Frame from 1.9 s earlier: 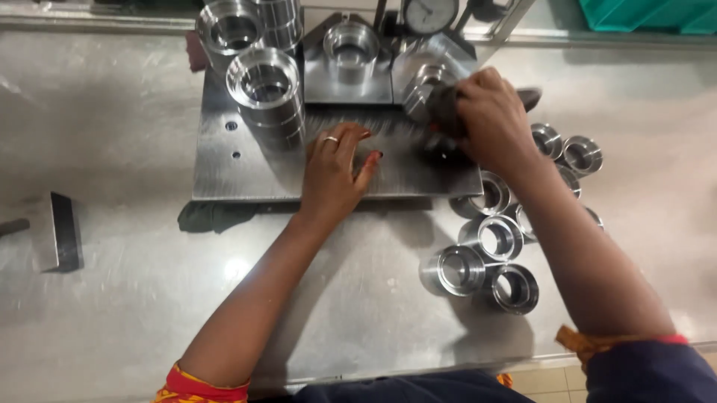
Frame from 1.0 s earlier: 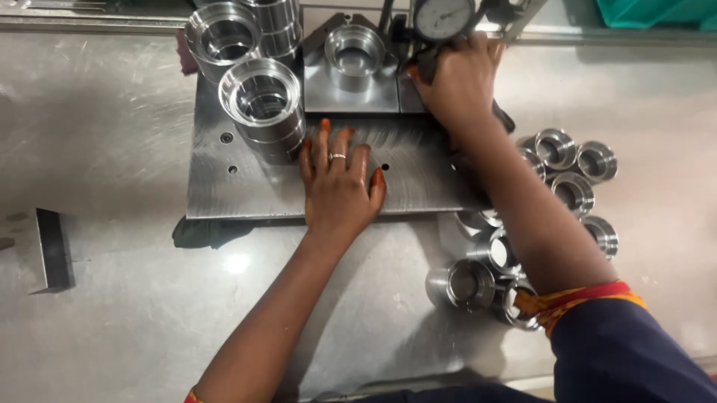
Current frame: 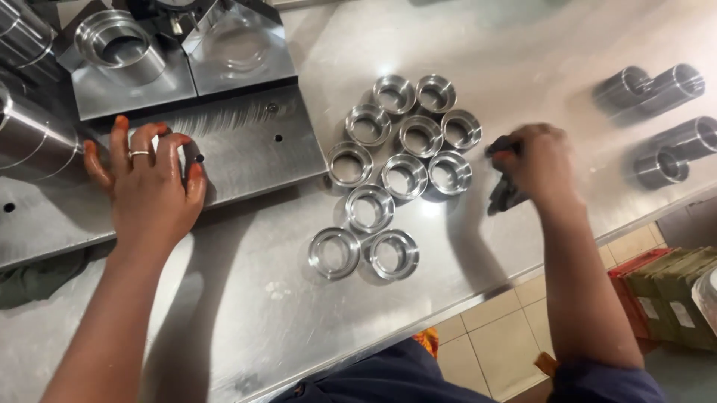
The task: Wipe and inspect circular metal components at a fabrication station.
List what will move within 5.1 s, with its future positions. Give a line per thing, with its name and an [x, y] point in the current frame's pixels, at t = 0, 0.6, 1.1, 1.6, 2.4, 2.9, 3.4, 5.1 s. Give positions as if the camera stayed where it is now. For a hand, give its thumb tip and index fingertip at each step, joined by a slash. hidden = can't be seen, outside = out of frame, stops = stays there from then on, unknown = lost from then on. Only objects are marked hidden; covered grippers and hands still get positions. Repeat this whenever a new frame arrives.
steel ring: [460, 130] [472, 108] hidden hidden hidden hidden hidden hidden
bunch of four steel rings: [426, 112] [423, 91] outside hidden hidden hidden hidden hidden
bunch of four steel rings: [392, 160] [392, 160] [392, 160] [392, 160] [403, 140] hidden hidden hidden
left hand: [199, 166]/[182, 153] [221, 164]/[204, 121] [223, 162]/[203, 111] [238, 161]/[214, 113] [240, 158]/[217, 112] [220, 151]/[200, 104] [225, 153]/[202, 105] [229, 133]/[209, 89]
right hand: [497, 162]/[502, 137] [443, 135]/[419, 119] outside [404, 10]/outside [406, 159]/[375, 143] unknown

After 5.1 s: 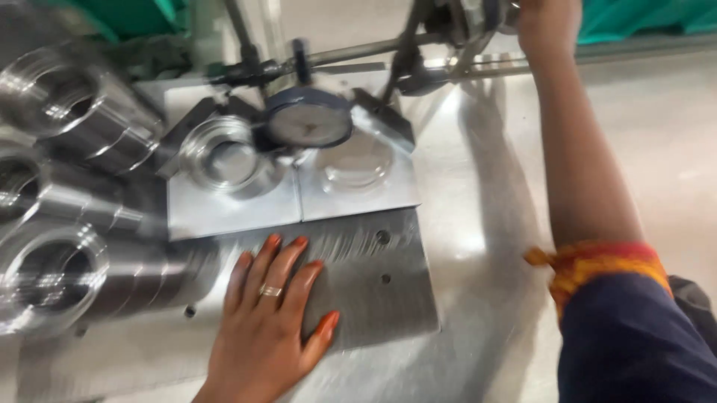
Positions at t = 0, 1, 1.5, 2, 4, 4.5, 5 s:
left hand: [331, 313]/[311, 262] outside [12, 378]/outside outside outside outside outside

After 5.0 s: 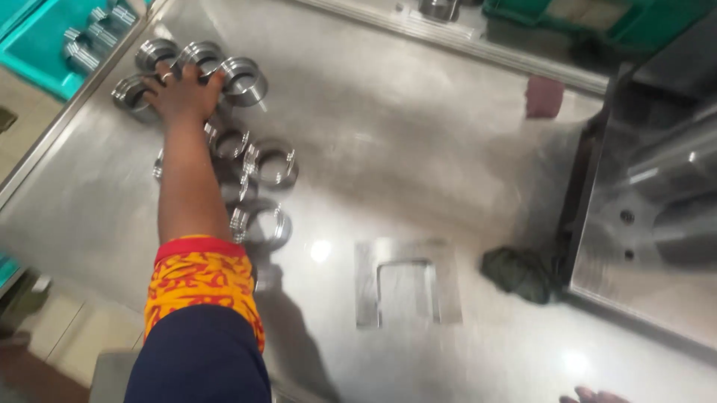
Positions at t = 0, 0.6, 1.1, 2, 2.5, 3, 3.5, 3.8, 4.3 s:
steel ring: [260, 224] [260, 224] [276, 248] [401, 306] [385, 255] [386, 264] [409, 270] [440, 322] [618, 310]
steel ring: [241, 81] [279, 153] [285, 175] stops
steel ring: [202, 58] [237, 133] [236, 158] stops
steel ring: [134, 95] [169, 169] [159, 196] stops
steel ring: [159, 56] [193, 130] [185, 151] stops
left hand: [222, 73]/[193, 67] [260, 147]/[234, 135] [258, 280]/[215, 258] [316, 360]/[274, 337] [343, 390]/[329, 369] [344, 391]/[345, 380] [371, 396]/[378, 371] outside [383, 349]/[404, 332]
right hand: outside/[596, 402] outside [323, 336]/[311, 302] [375, 365]/[388, 345] [351, 309]/[382, 284] [351, 311]/[380, 287] [397, 320]/[410, 296] [437, 368]/[448, 351] [421, 383]/[425, 344]

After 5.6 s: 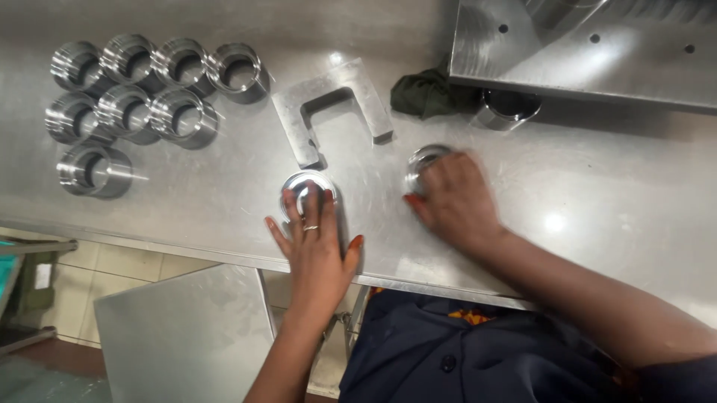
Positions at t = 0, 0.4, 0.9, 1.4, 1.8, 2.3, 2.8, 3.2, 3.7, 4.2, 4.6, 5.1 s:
U-shaped metal gauge: [332, 110] [332, 110] [341, 98] [327, 122] stops
steel ring: [432, 170] [491, 145] [519, 163] stops
steel ring: [308, 196] [348, 156] [347, 130] [330, 135] [332, 152] [461, 150] stops
steel ring: [236, 71] [236, 71] [236, 71] [236, 71] [231, 85] [307, 213] [322, 168] [324, 140] [325, 140] [468, 206] [483, 212] [483, 212]
steel ring: [184, 116] [184, 116] [184, 116] [184, 116] [184, 116] [184, 116] [184, 116] [177, 133] [233, 182] [350, 181] [343, 161] [334, 137]
steel ring: [93, 170] [93, 170] [93, 170] [93, 170] [93, 170] [93, 170] [93, 170] [93, 170] [93, 170] [93, 170] [93, 170] [87, 187]
left hand: [359, 239]/[325, 196] [401, 197]/[361, 147] [332, 153]/[308, 110] [266, 135]/[225, 101] [256, 134]/[232, 112] [368, 248]/[324, 210] [330, 199]/[335, 160] [212, 167]/[157, 134] [270, 220]/[238, 189] [381, 240]/[351, 194] [270, 206]/[254, 188] [171, 171]/[106, 150]
right hand: [408, 199]/[428, 168] [459, 168]/[485, 114] [390, 196]/[403, 131] [298, 191]/[323, 153] [309, 188]/[323, 166] [438, 183]/[452, 153] [387, 227]/[384, 198] [314, 182]/[314, 153] [296, 182]/[322, 157] [440, 219]/[460, 185] [338, 198]/[341, 170] [308, 183]/[332, 144]

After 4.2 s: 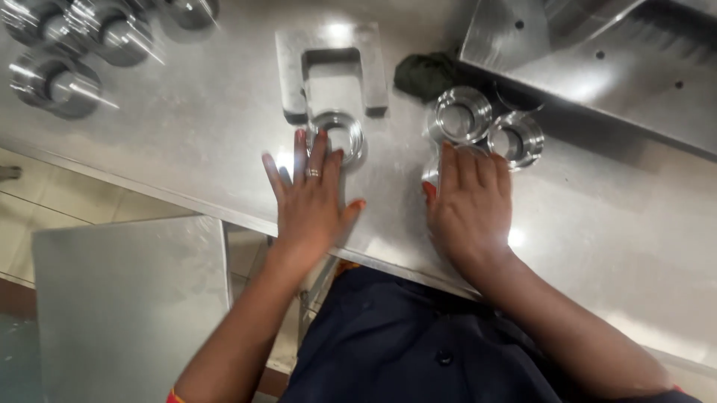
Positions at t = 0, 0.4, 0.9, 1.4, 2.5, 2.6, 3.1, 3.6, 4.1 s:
steel ring: [450, 174] [464, 179] stops
steel ring: [335, 138] [326, 119] [315, 95] [373, 157] [513, 197] stops
steel ring: [54, 82] [54, 82] [38, 98] [198, 156] [316, 86] [317, 86] [383, 147] [459, 150] [497, 148]
steel ring: [188, 9] [188, 9] [188, 9] [188, 9] [166, 5] [174, 5] [230, 120] [333, 123] [332, 88]
left hand: [358, 203]/[334, 153] [247, 151]/[232, 127] [141, 101]/[69, 62] [272, 190]/[230, 142] [206, 61]/outside [198, 63]/[184, 3] [259, 170]/[242, 137] [331, 151]/[337, 145] [310, 124]/[274, 52]
right hand: [420, 189]/[444, 157] [320, 155]/[327, 126] [290, 137]/[321, 101] [358, 182]/[373, 164] [287, 128]/[315, 104] [290, 130]/[317, 109] [376, 205]/[389, 169] [434, 191]/[442, 164] [321, 144]/[340, 107]

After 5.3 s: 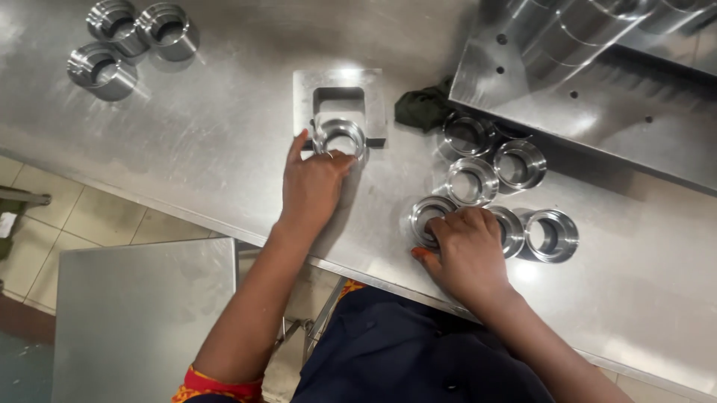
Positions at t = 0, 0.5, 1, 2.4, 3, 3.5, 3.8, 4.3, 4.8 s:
steel ring: [434, 219] [444, 222] [454, 224] stops
steel ring: [339, 141] [327, 126] [332, 156] [427, 179] stops
steel ring: [167, 30] [167, 30] [170, 67] [337, 123] [326, 121] [375, 193] [396, 221] stops
steel ring: [101, 69] [101, 69] [101, 69] [101, 69] [105, 95] [274, 187] [329, 170] [359, 121] [363, 111]
left hand: [345, 164]/[355, 162] [277, 122]/[246, 62] [220, 111]/[180, 74] [299, 131]/[281, 104] [168, 123]/[123, 108] [289, 211]/[291, 199] [333, 198]/[345, 192] [362, 147]/[370, 138] [380, 149]/[356, 136]
right hand: [417, 254]/[435, 229] [318, 178]/[338, 141] [318, 186]/[335, 170] [349, 181]/[355, 145] [302, 161]/[328, 135] [363, 229]/[374, 208] [395, 258]/[402, 233] stops

